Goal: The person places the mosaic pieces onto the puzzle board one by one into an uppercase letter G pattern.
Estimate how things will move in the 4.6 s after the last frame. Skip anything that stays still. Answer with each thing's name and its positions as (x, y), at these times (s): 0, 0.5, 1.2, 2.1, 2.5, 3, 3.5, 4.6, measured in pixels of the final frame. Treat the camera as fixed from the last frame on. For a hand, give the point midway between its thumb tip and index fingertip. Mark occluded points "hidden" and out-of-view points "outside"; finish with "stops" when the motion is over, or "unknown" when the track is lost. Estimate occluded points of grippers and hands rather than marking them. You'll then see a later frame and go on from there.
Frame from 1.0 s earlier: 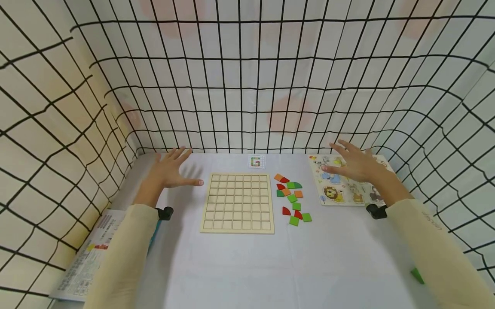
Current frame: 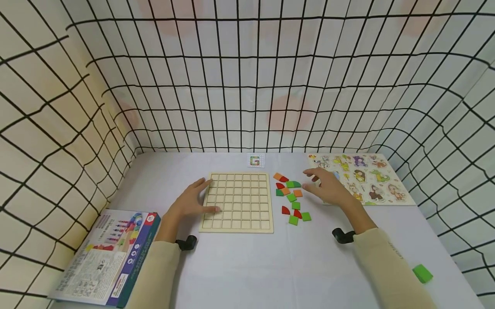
dark green quarter-circle tile: (297, 185) (297, 185) (298, 183) (292, 180) (274, 180) (247, 183) (227, 183) (220, 184)
right hand: (306, 178) (300, 183) (298, 183) (295, 181) (277, 180) (251, 184) (231, 183) (226, 184)

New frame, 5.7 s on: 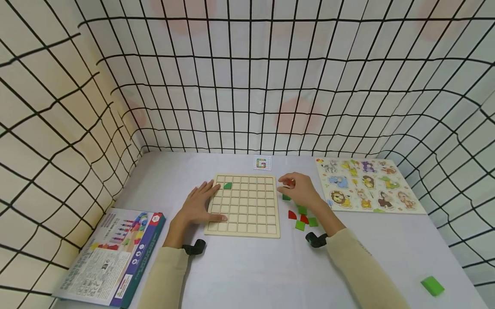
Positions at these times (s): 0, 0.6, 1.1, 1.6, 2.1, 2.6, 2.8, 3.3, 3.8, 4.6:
light green square tile: (295, 188) (295, 188) (295, 188) (295, 187) (290, 187) (272, 185) (263, 186) (246, 186) (237, 185) (235, 185)
right hand: (281, 185) (302, 189) (300, 188) (300, 189) (293, 188) (276, 186) (268, 186) (250, 187) (242, 185) (240, 185)

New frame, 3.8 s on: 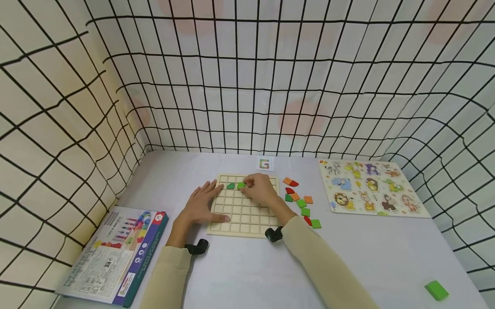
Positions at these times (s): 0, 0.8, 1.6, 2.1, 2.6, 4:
right hand: (245, 185) (243, 185) (266, 184) (293, 187) (311, 197) (310, 194)

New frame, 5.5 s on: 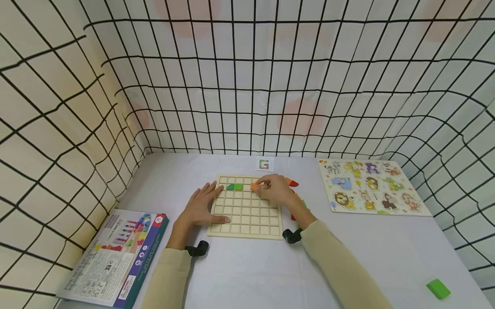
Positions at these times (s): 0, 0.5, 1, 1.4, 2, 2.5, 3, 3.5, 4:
right hand: (258, 187) (253, 187) (251, 187) (253, 186) (271, 183) (286, 192) (290, 201) stops

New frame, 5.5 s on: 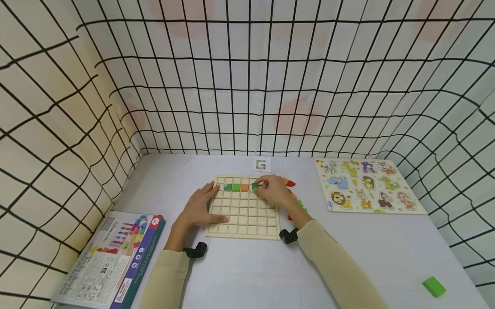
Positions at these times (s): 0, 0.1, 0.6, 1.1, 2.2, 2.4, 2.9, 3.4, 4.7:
light green square tile: (314, 224) (314, 224) (314, 224) (314, 224) (314, 224) (314, 224) (314, 223) (313, 221) (261, 198)
right hand: (257, 187) (256, 187) (255, 188) (259, 187) (301, 208) (308, 216) (316, 223) (316, 222) (264, 200)

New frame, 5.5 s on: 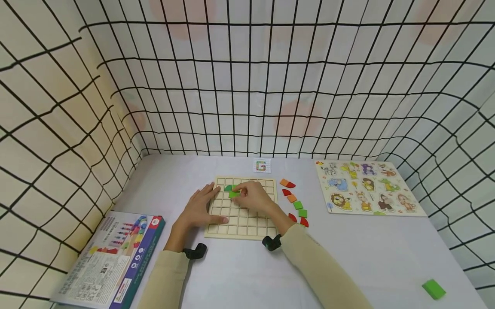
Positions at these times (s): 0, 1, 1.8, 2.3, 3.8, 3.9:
right hand: (236, 196) (231, 195) (244, 193) (268, 194) (296, 201) (296, 201)

